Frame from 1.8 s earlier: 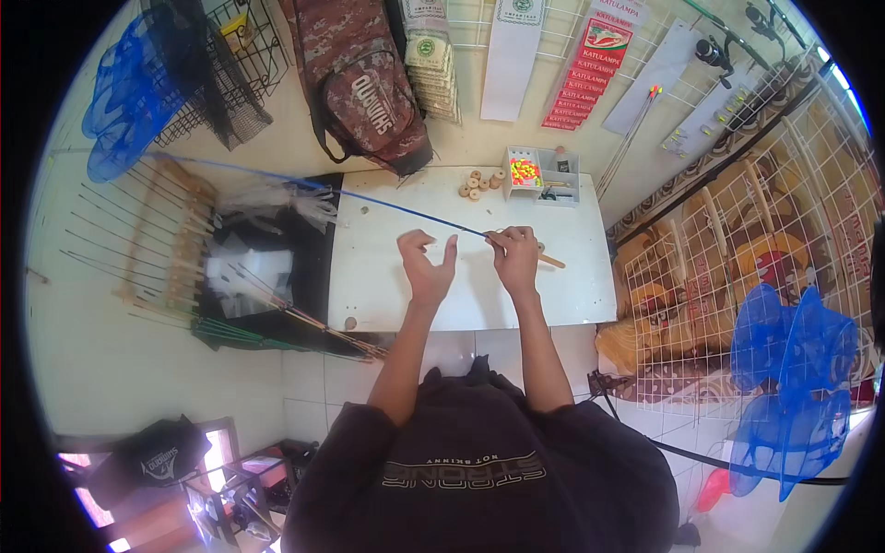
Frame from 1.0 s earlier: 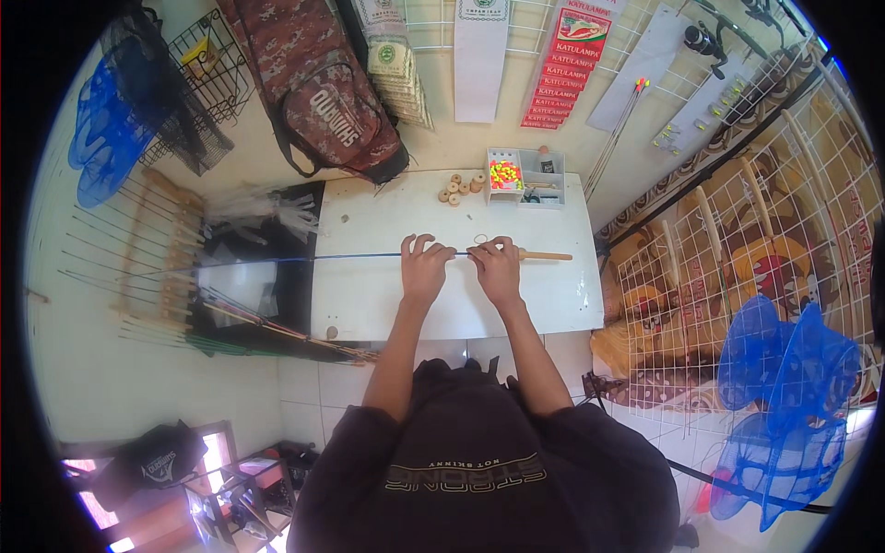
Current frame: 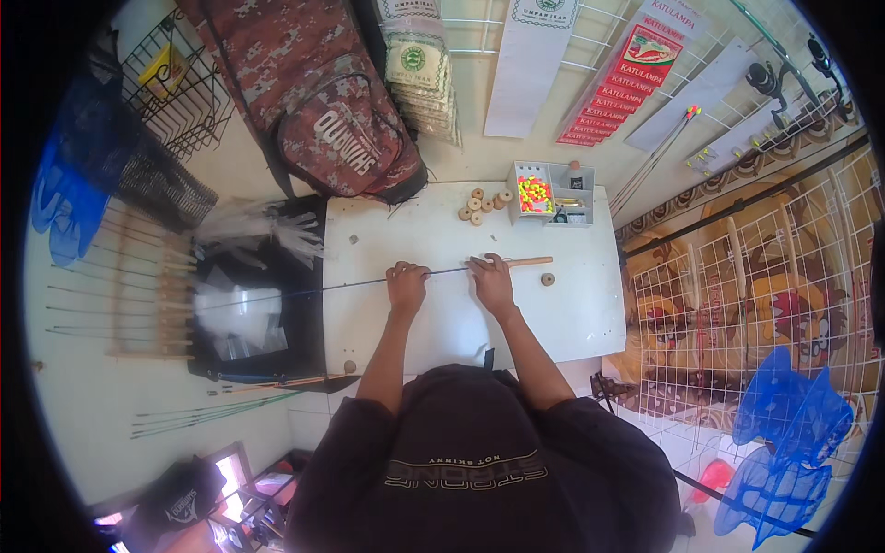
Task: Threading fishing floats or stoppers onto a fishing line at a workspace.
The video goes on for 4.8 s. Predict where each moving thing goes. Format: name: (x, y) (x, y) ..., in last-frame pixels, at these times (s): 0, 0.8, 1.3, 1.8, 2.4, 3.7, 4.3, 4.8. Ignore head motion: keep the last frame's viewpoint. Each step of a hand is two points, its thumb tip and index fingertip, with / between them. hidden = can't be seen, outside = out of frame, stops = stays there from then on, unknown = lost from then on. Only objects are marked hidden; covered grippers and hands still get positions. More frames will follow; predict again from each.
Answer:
blue fishing rod with wooden handle: (373, 281) (382, 278) (396, 277) stops
small round wooden spool: (548, 279) (548, 279) (550, 269) (552, 258) (557, 253) stops
left hand: (424, 277)/(428, 277) (461, 287)/(462, 264) (511, 291)/(516, 271) (535, 275)/(535, 253) (535, 256)/(540, 249) (533, 258)/(534, 253) (527, 259)/(529, 252) (535, 259)/(535, 253)
right hand: (475, 277)/(468, 265) (514, 291)/(508, 269) (541, 291)/(532, 277) (549, 270)/(549, 251) (553, 262)/(551, 242) (548, 259)/(551, 243) (551, 256)/(555, 233) (553, 255)/(553, 235)

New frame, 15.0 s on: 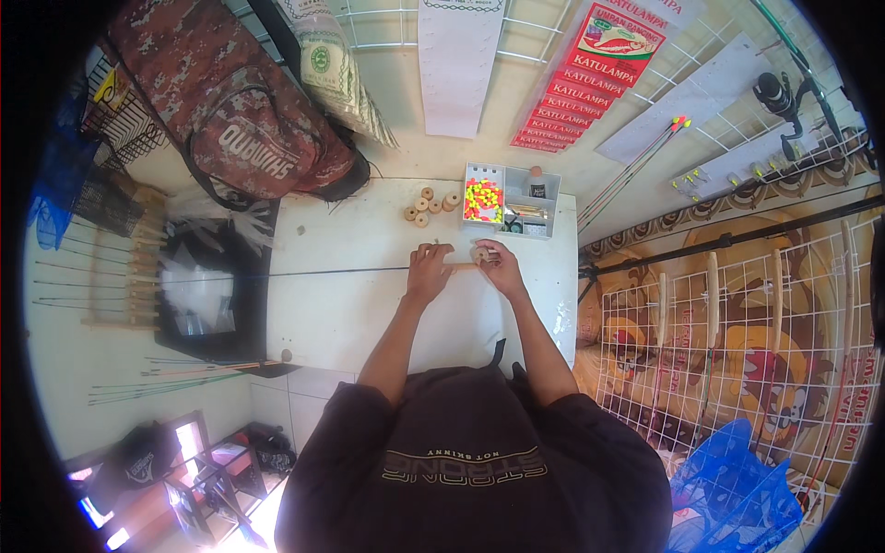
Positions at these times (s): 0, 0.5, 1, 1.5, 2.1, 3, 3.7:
blue fishing rod with wooden handle: (329, 271) (331, 271) (332, 273) (338, 261) (348, 269) stops
left hand: (451, 268)/(454, 256) (452, 274)/(456, 267) (458, 277)/(460, 272) (457, 276)/(461, 273) (464, 277)/(467, 272) stops
right hand: (477, 262)/(478, 243) (479, 263)/(475, 250) (480, 268)/(483, 254) (482, 270)/(485, 259) (501, 279)/(490, 267) (491, 279)/(485, 264) (487, 278)/(483, 267)

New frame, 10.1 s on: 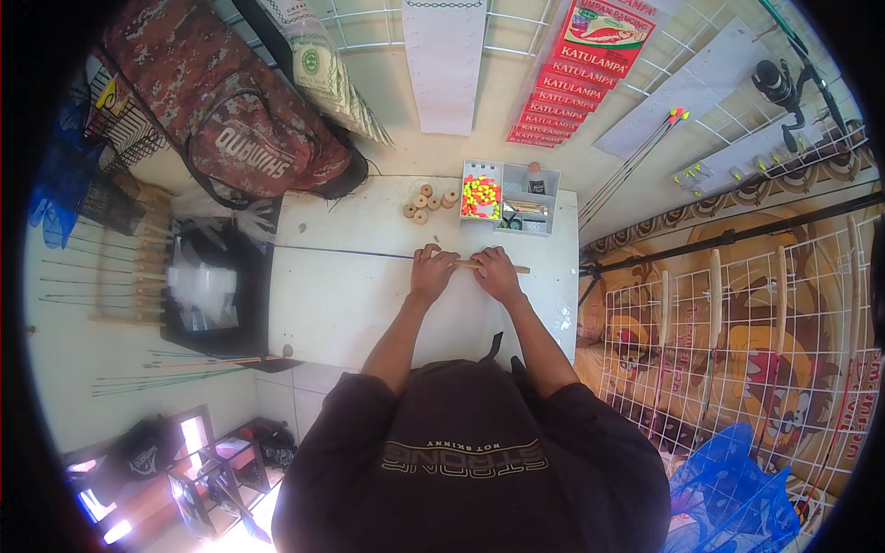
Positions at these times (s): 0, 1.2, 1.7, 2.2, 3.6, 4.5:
left hand: (454, 268)/(456, 259) (447, 275)/(446, 275) (455, 279)/(452, 276) (463, 264)/(464, 260) (462, 253)/(465, 247) (468, 273)/(468, 261)

